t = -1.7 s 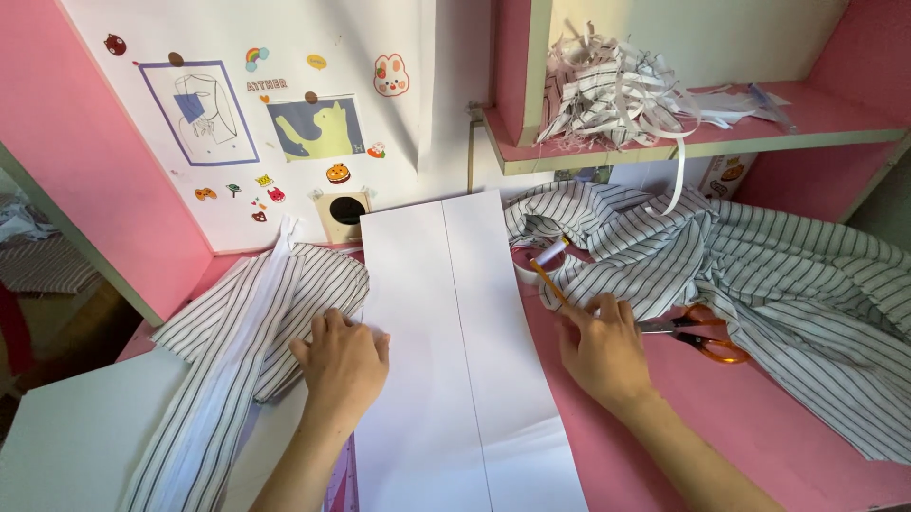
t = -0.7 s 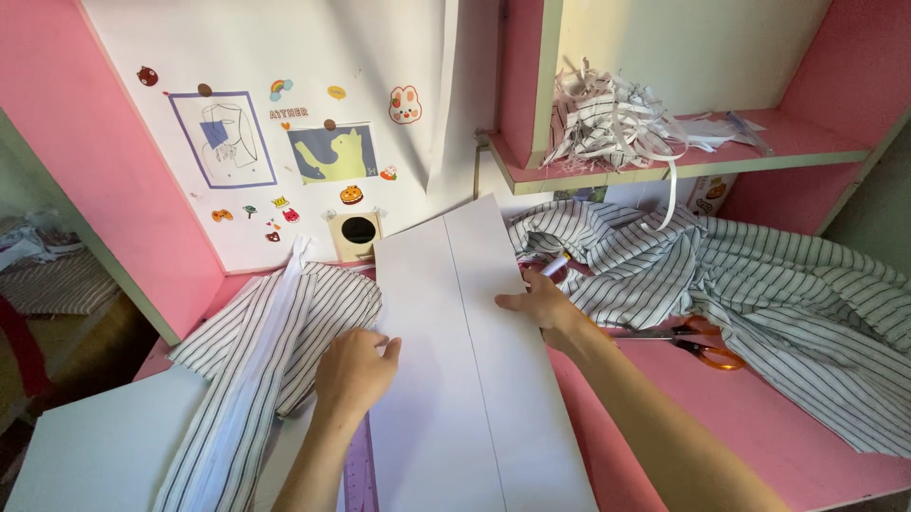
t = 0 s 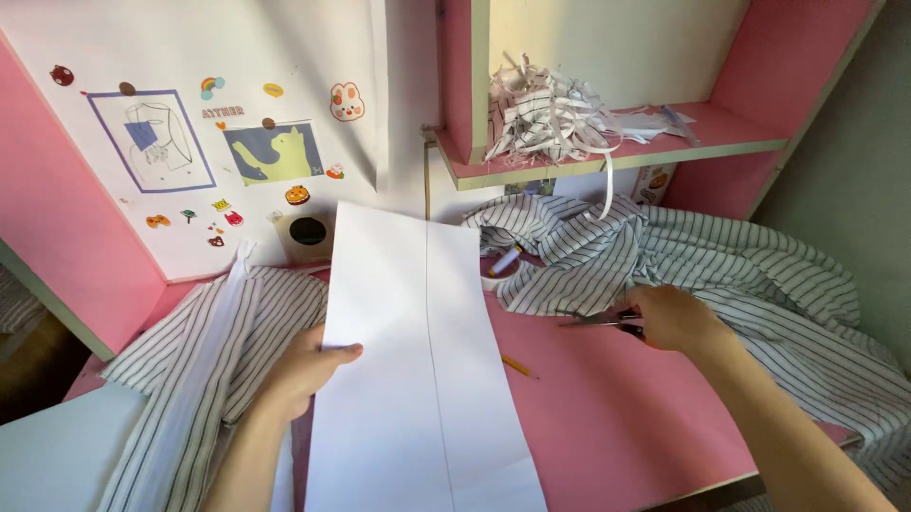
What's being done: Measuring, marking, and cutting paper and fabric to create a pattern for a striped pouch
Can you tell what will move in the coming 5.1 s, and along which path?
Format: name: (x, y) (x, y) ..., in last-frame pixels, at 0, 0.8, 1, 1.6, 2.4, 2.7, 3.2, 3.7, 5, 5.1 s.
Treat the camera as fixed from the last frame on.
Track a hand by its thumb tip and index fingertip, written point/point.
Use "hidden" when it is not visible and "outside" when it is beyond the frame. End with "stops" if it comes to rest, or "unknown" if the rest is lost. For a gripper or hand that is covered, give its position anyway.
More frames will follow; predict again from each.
large white paper sheet: (416, 363) (354, 353) (286, 306) (331, 289) (305, 271) (252, 237) (272, 243) (268, 256) (281, 260) (281, 260)
orange-handled scissors: (621, 320) (614, 340) (589, 381) (564, 368) (550, 378) (536, 421) (500, 437) stops
left hand: (367, 350)/(362, 342) (281, 351)/(280, 339) (236, 342)/(226, 326) (307, 330)/(278, 306) (284, 334)/(266, 308) (282, 329)/(265, 310) (291, 333)/(276, 309) (291, 334)/(273, 308) (290, 333)/(280, 325) (289, 333)/(279, 324)
right hand: (636, 327)/(618, 318) (606, 365)/(590, 327) (574, 388)/(549, 375) (523, 375)/(535, 342) (538, 373)/(526, 366) (530, 444)/(547, 447) (508, 459)/(520, 456) (506, 462)/(515, 456) (496, 468)/(508, 457) (495, 467)/(507, 458)

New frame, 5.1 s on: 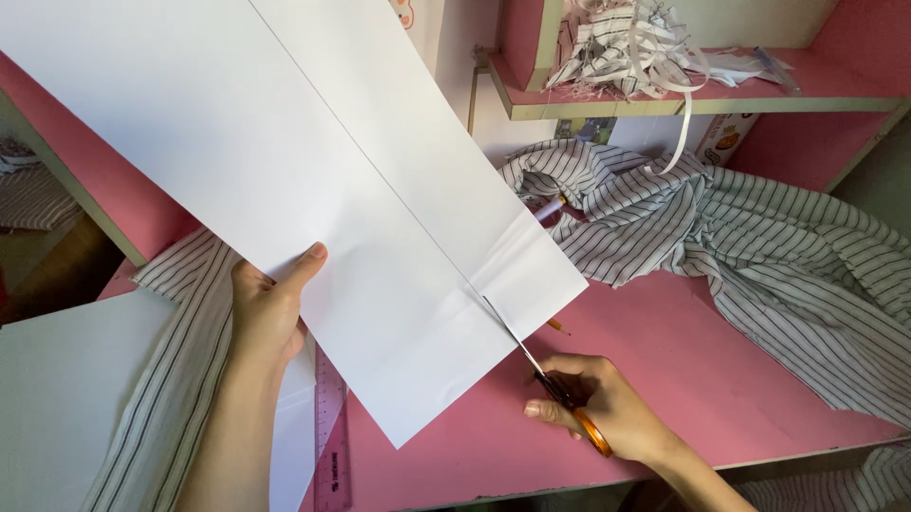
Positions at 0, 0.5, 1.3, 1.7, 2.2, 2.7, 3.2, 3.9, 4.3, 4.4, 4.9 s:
large white paper sheet: (320, 171) (320, 168) (319, 167) (332, 166) (337, 170) (332, 168) (335, 171) (344, 173) (357, 183) (357, 185) (377, 209)
orange-handled scissors: (545, 380) (543, 377) (549, 375) (541, 376) (540, 378) (539, 378) (543, 386) (542, 373) (533, 360) (532, 361) (526, 354)
left hand: (324, 249)/(314, 240) (324, 249)/(313, 241) (330, 251)/(321, 237) (344, 258)/(334, 237) (343, 257)/(336, 238) (341, 257)/(334, 238) (345, 258)/(338, 238) (389, 289)/(353, 247) (396, 297)/(367, 256) stops
right hand: (523, 410)/(536, 404) (521, 411)/(532, 399) (532, 399)/(531, 399) (521, 393)/(533, 408) (524, 397)/(533, 410) (523, 396)/(529, 410) (524, 405)/(533, 346) (515, 392)/(515, 390) (537, 406)/(525, 402) (541, 406)/(522, 402) (551, 420)/(532, 408)

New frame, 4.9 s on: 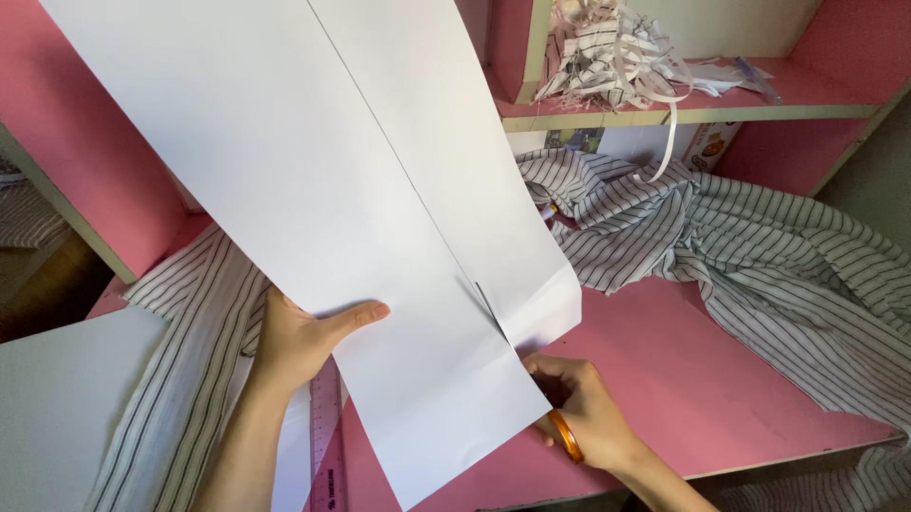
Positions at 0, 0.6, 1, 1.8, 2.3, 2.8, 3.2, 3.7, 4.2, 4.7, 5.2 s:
large white paper sheet: (370, 220) (405, 276) (406, 279) (412, 280) (414, 278) (388, 287) (413, 336) (414, 324) (378, 234) (370, 222) (375, 225)
orange-handled scissors: (521, 361) (524, 365) (525, 365) (523, 368) (525, 370) (514, 359) (542, 396) (525, 407) (533, 384) (515, 372) (513, 373)
left hand: (387, 307)/(360, 263) (387, 309)/(358, 260) (388, 310)/(366, 267) (399, 320)/(378, 279) (399, 317)/(376, 270) (352, 279)/(337, 260) (365, 304)/(347, 278) (373, 317)/(358, 290) (360, 277)/(351, 259) stops
right hand: (547, 427)/(529, 416) (543, 419)/(518, 411) (534, 415)/(507, 405) (508, 404)/(491, 383) (503, 401)/(482, 372) (500, 414)/(486, 392) (528, 412)/(489, 407) (515, 419)/(501, 405) (512, 409)/(494, 407) (492, 413)/(485, 390) (493, 412)/(481, 391)

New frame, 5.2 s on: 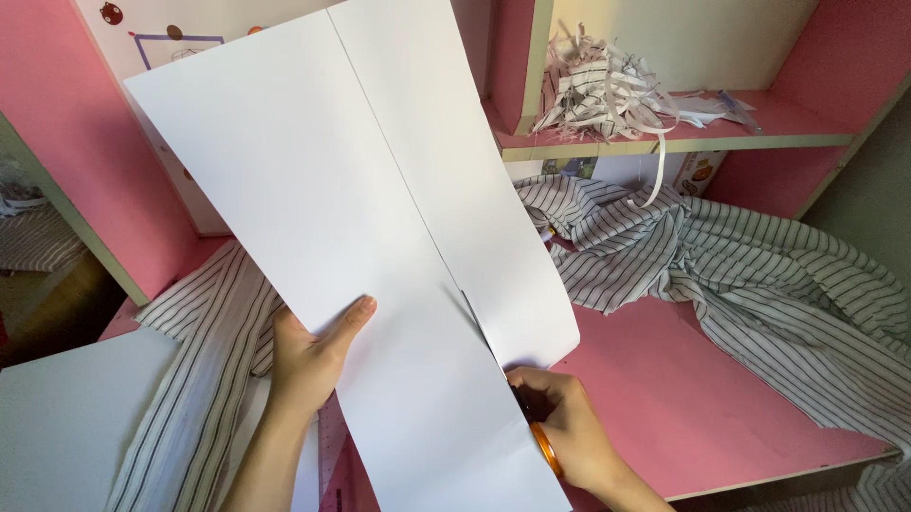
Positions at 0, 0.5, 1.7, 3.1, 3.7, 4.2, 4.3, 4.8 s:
large white paper sheet: (384, 249) (383, 250) (397, 262) (418, 278) (417, 273) (405, 314) (409, 316) (418, 317)
orange-handled scissors: (517, 391) (513, 390) (507, 371) (502, 355) (504, 354) (514, 382) (525, 392) (518, 378)
left hand: (371, 302)/(361, 280) (370, 302)/(362, 282) (384, 313)/(378, 301) (402, 324)/(393, 301) (401, 323)/(393, 303) (348, 295)/(339, 277) (364, 299)/(356, 285) (388, 314)/(374, 291)
right hand: (497, 429)/(485, 408) (496, 425)/(485, 412) (487, 403)/(483, 393) (479, 391)/(475, 374) (480, 389)/(473, 375) (505, 409)/(485, 396) (500, 412)/(490, 400) (494, 411)/(492, 396)

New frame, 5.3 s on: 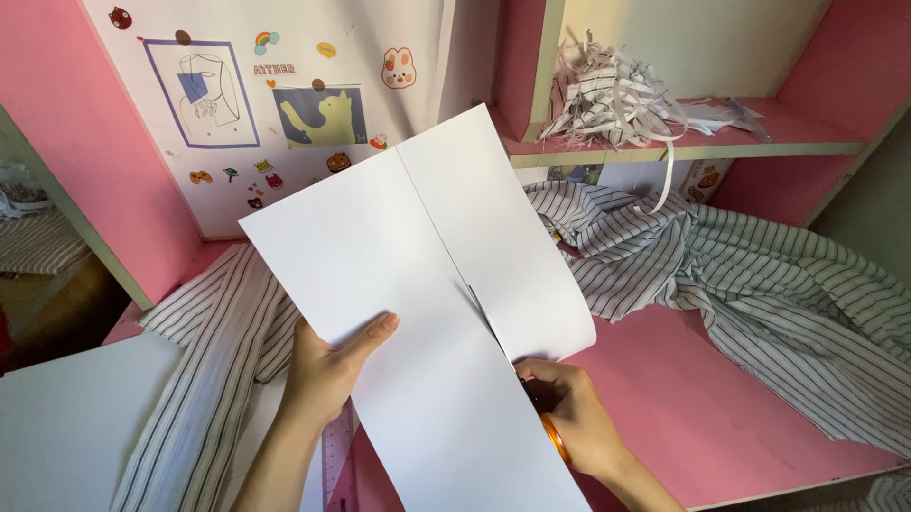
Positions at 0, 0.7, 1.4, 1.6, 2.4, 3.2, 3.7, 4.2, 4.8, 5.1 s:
large white paper sheet: (427, 324) (429, 325) (439, 333) (439, 332) (437, 331) (441, 350) (439, 350) (443, 352) (450, 364) (449, 364)
orange-handled scissors: (527, 385) (528, 386) (519, 366) (519, 369) (520, 370) (527, 372) (524, 373) (524, 371) (529, 361) (528, 364)
left hand: (396, 318)/(383, 297) (396, 319)/(385, 301) (418, 336)/(412, 322) (419, 338)/(412, 321) (418, 337)/(410, 317) (412, 328)/(401, 340) (410, 328)/(409, 328) (411, 331)/(410, 315) (426, 346)/(428, 314) (425, 345)/(425, 315)
right hand: (508, 420)/(500, 405) (519, 416)/(500, 405) (494, 393)/(497, 387) (503, 402)/(497, 388) (501, 399)/(492, 387) (497, 387)/(505, 390) (500, 393)/(494, 388) (494, 386)/(494, 390) (500, 372)/(515, 384) (500, 382)/(509, 382)

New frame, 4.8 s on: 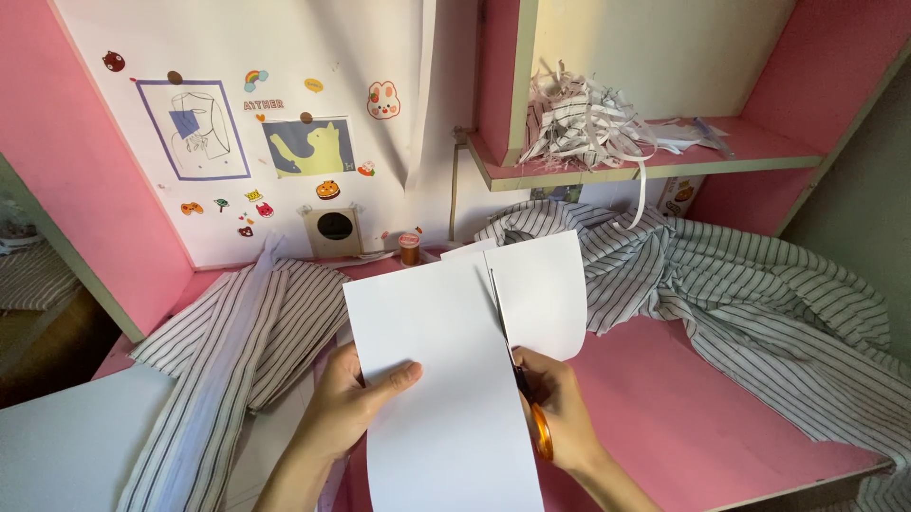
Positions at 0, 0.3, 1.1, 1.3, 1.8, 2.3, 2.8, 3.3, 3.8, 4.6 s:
large white paper sheet: (444, 384) (443, 383) (447, 389) (449, 388) (448, 390) (445, 390) (345, 405) outside outside outside
orange-handled scissors: (520, 377) (519, 380) (524, 371) (523, 375) (523, 377) (533, 349) (575, 357) (554, 376) (517, 416) outside
striped fabric strip with white zipper: (212, 381) (212, 381) (212, 381) (212, 381) (212, 381) (212, 381) (212, 381) (212, 381) (209, 412) outside
left hand: (420, 367)/(420, 336) (419, 366)/(418, 336) (429, 374)/(429, 344) (431, 375)/(431, 351) (429, 374)/(429, 345) (408, 346)/(400, 330) (205, 332)/(173, 318) outside outside outside
right hand: (493, 389)/(507, 401) (493, 400)/(502, 399) (498, 381)/(509, 391) (497, 386)/(497, 386) (491, 386)/(485, 374) (508, 354)/(535, 379) (549, 365)/(562, 376) (536, 389)/(554, 388) (498, 463)/(507, 406) outside

